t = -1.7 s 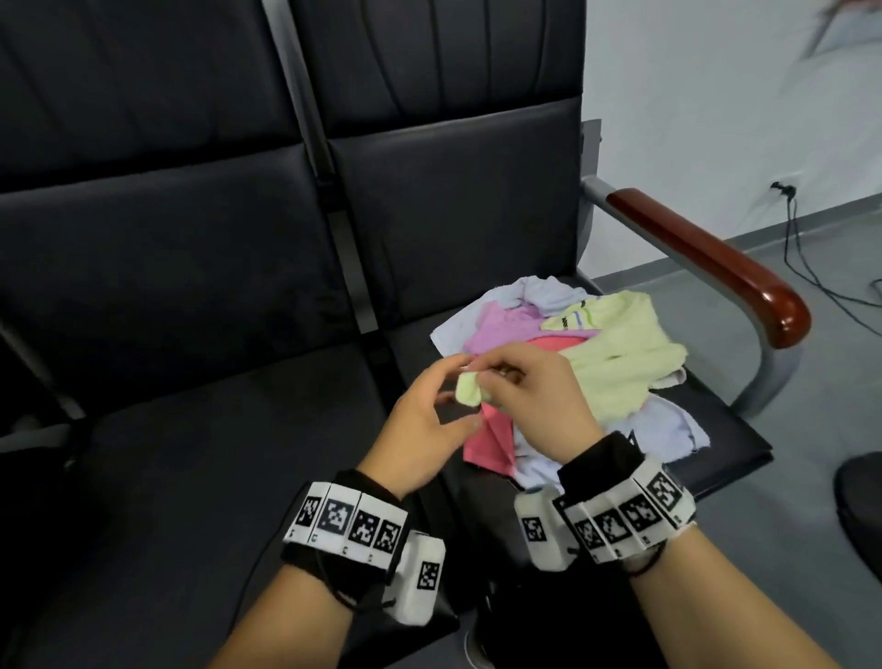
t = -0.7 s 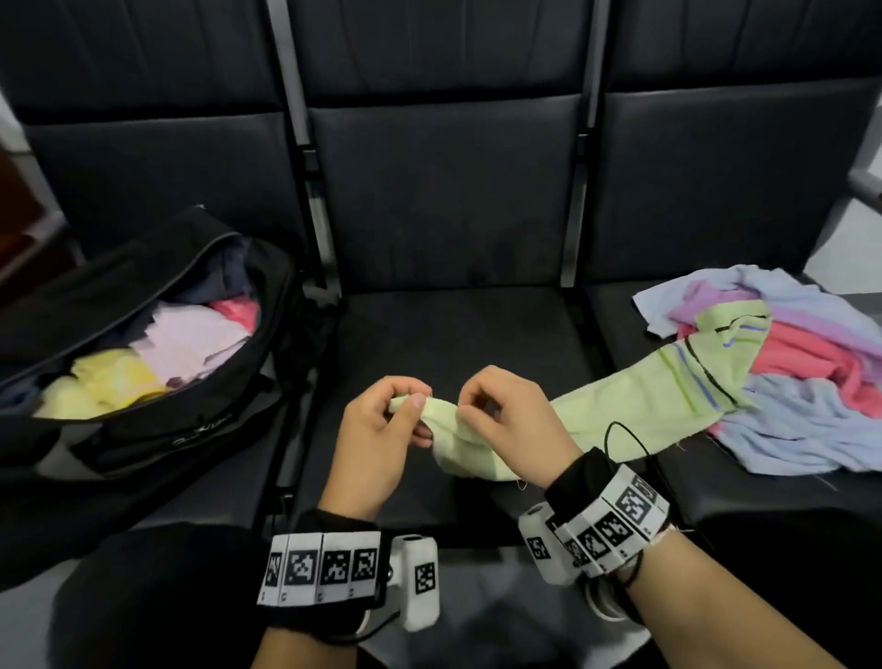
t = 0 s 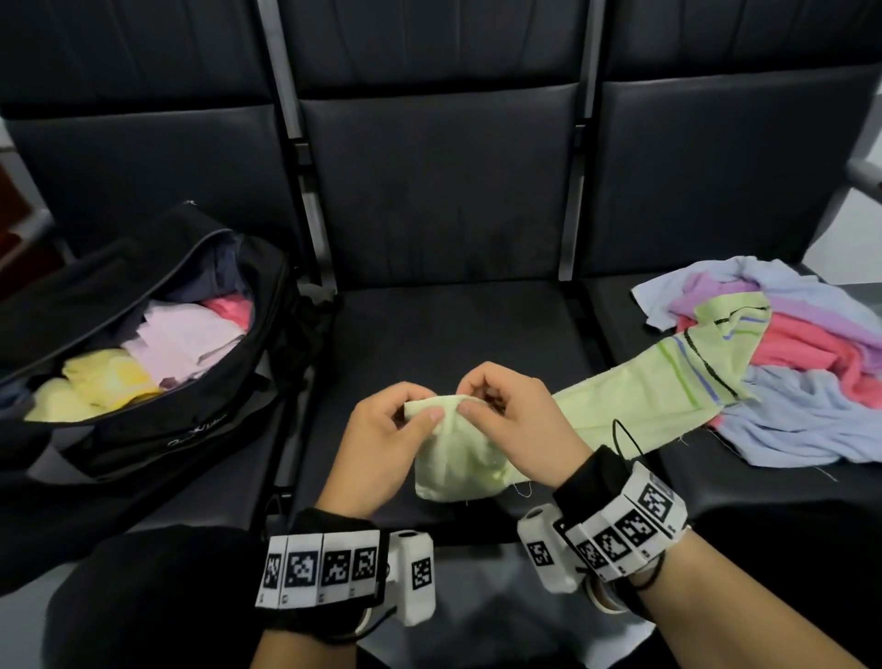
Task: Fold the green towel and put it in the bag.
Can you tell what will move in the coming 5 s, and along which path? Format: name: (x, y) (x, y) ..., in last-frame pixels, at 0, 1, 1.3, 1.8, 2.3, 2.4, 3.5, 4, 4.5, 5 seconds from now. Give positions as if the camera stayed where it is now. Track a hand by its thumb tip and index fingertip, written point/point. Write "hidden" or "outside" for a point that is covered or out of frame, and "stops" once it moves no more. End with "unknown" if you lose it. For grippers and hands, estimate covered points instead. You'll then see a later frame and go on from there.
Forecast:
green striped towel: (606, 411) (473, 442) (497, 451) (487, 426) (460, 407) (456, 399) (512, 455) (469, 434) (410, 407) (440, 365)
left hand: (438, 409)/(440, 412) (364, 398)/(390, 381) (486, 421)/(491, 407) (404, 372)/(400, 389) (309, 317)/(310, 327) (301, 301)/(302, 311) (495, 407)/(504, 391) (428, 386)/(447, 382) (286, 330)/(304, 315) (257, 285)/(277, 269)
right hand: (458, 405)/(461, 406) (490, 392)/(500, 413) (482, 402)/(477, 416) (570, 398)/(553, 385) (580, 360)/(572, 357) (582, 360)/(575, 363) (487, 397)/(503, 405) (486, 441)/(503, 442) (536, 416)/(548, 408) (576, 280)/(572, 268)

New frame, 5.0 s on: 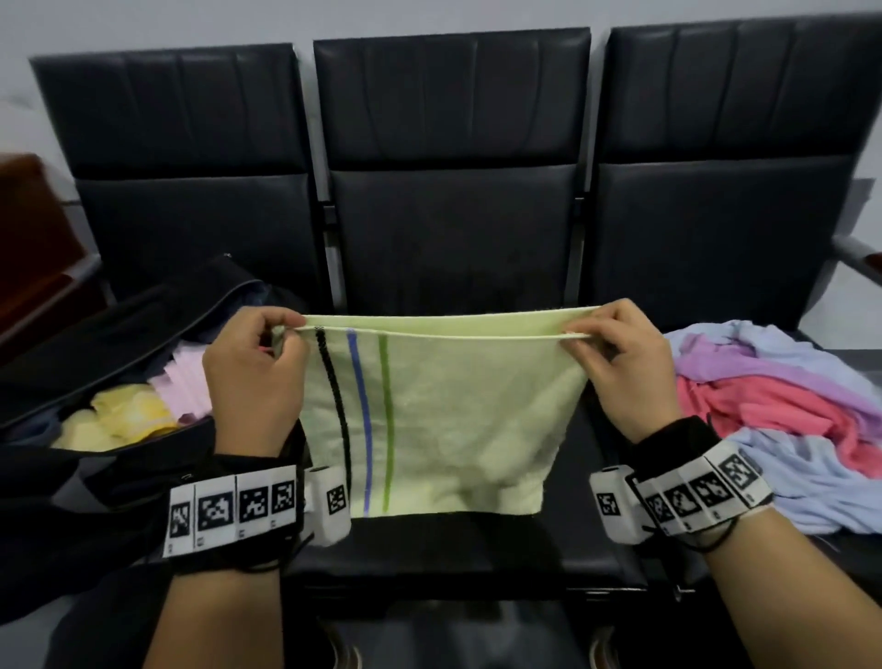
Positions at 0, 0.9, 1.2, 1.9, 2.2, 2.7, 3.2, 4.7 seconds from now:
green striped towel: (441, 414) (443, 410) (448, 407) (458, 317) (456, 441) (460, 512) (461, 496) (437, 497)
left hand: (283, 335)/(302, 322) (272, 325)/(283, 312) (269, 324)/(283, 309) (292, 291)/(304, 278) (319, 414)/(334, 412) (336, 474)/(351, 469) (349, 456)/(350, 437) (403, 495)/(401, 473)
right hand: (567, 341)/(563, 330) (602, 332)/(603, 328) (622, 318)/(624, 310) (625, 284)/(625, 279) (596, 414)/(594, 417) (582, 450)/(582, 446) (560, 449)/(568, 433) (468, 495)/(457, 469)

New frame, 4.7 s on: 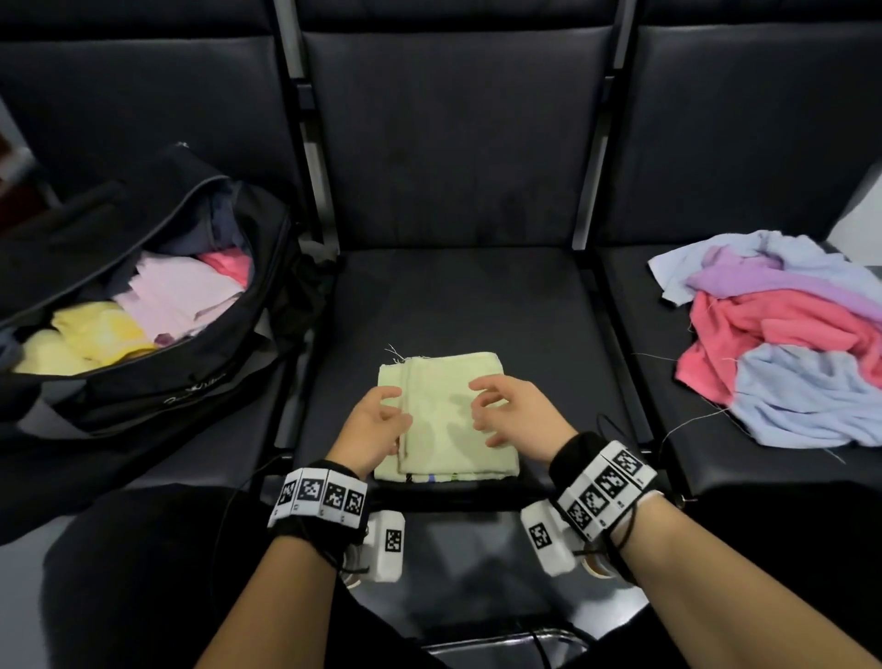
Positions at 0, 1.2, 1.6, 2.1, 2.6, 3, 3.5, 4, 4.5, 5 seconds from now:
green striped towel: (444, 418) (437, 418) (438, 405) (446, 408) (458, 413) (471, 424) (468, 430) (461, 411) (323, 335) (85, 292)
left hand: (406, 416)/(403, 394) (368, 438)/(387, 410) (440, 474)/(444, 434) (406, 435)/(429, 426) (409, 432)/(413, 420) (419, 412)/(419, 413) (421, 414)/(412, 414) (456, 434)/(442, 365) (374, 354)/(368, 323) (183, 310)/(188, 304)
right hand: (477, 416)/(465, 390) (463, 472)/(448, 455) (484, 448)/(456, 443) (490, 464)/(461, 432) (502, 417)/(502, 405) (511, 407)/(517, 400) (503, 417)/(513, 411) (476, 404)/(481, 380) (394, 343)/(396, 297) (204, 344)/(212, 313)

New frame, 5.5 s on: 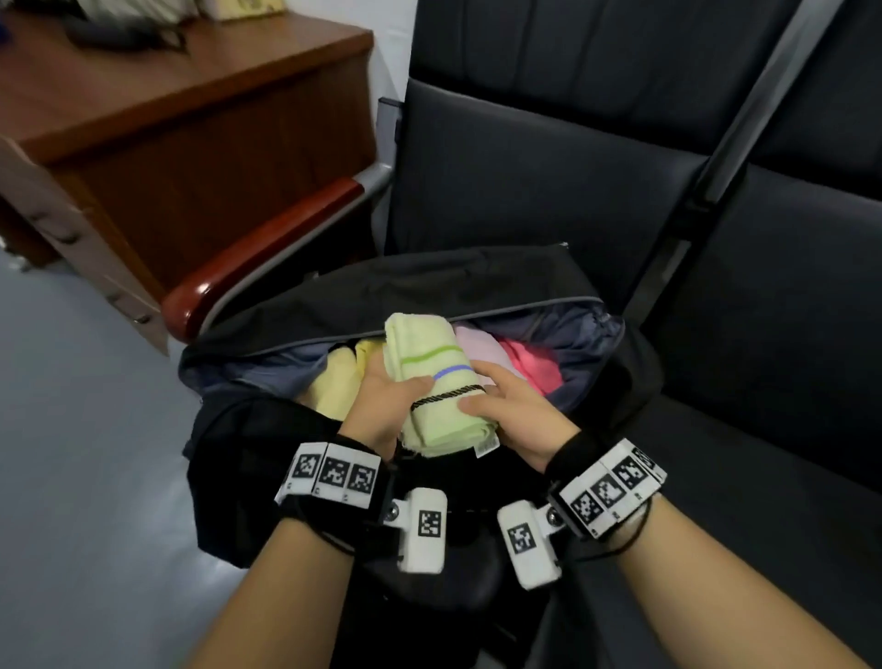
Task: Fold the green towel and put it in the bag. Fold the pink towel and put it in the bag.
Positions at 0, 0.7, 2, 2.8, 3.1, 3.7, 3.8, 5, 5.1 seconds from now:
green striped towel: (436, 382) (418, 375) hidden hidden (410, 375) stops
left hand: (429, 381)/(417, 350) (409, 372)/(394, 344) outside outside outside outside outside outside outside
right hand: (460, 408)/(454, 372) (447, 387)/(441, 356) outside outside outside outside outside outside outside

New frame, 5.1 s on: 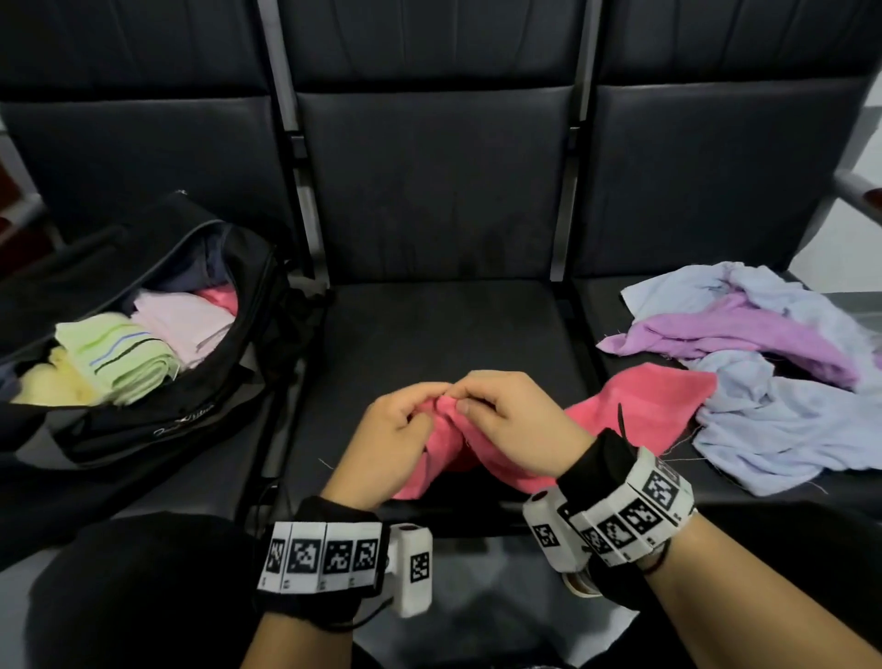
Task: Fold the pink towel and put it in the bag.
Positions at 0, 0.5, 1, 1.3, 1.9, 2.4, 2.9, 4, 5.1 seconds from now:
coral pink towel: (593, 421) (458, 435) (420, 418) (432, 425) (450, 452) (449, 457) (437, 439) (396, 349) (413, 216)
left hand: (425, 418)/(461, 391) (323, 374)/(332, 364) (224, 333)/(231, 325) (253, 331)/(260, 322) (429, 388)/(438, 365) (429, 404)/(451, 384) (382, 378)/(401, 361) (170, 268)/(187, 236) (196, 196)/(205, 166)
right hand: (461, 406)/(441, 408) (504, 430)/(503, 432) (544, 397)/(546, 399) (547, 379)/(541, 375) (446, 402)/(451, 404) (438, 393)/(455, 401) (477, 441)/(491, 435) (570, 279)/(577, 278) (639, 150)/(623, 142)

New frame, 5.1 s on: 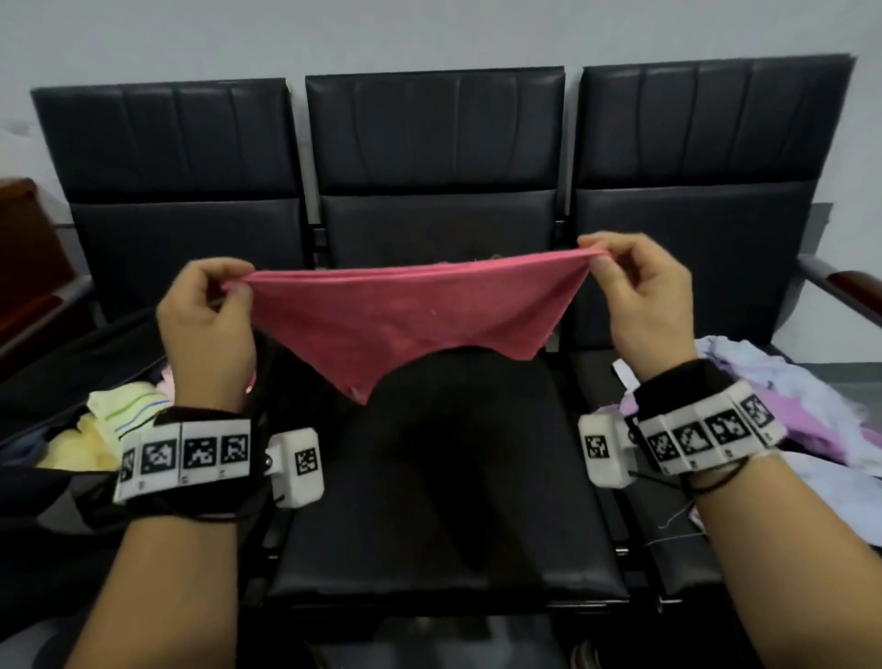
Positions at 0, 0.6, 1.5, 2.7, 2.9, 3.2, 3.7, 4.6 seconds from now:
coral pink towel: (413, 312) (446, 525) (448, 509) (417, 515) (402, 513) (415, 511) (409, 509) (421, 499)
left hand: (239, 294)/(250, 273) (303, 509)/(317, 504) (331, 515)/(345, 503) (375, 493)/(388, 496) (367, 499)/(375, 495) (372, 528)/(386, 492) (346, 527)/(364, 499) (386, 540)/(398, 533)
right hand: (597, 259)/(584, 253) (576, 478)/(573, 476) (553, 489)/(563, 486) (435, 474)/(422, 453) (402, 488)/(402, 466) (459, 516)/(441, 492) (445, 570)/(426, 542) (480, 551)/(458, 529)

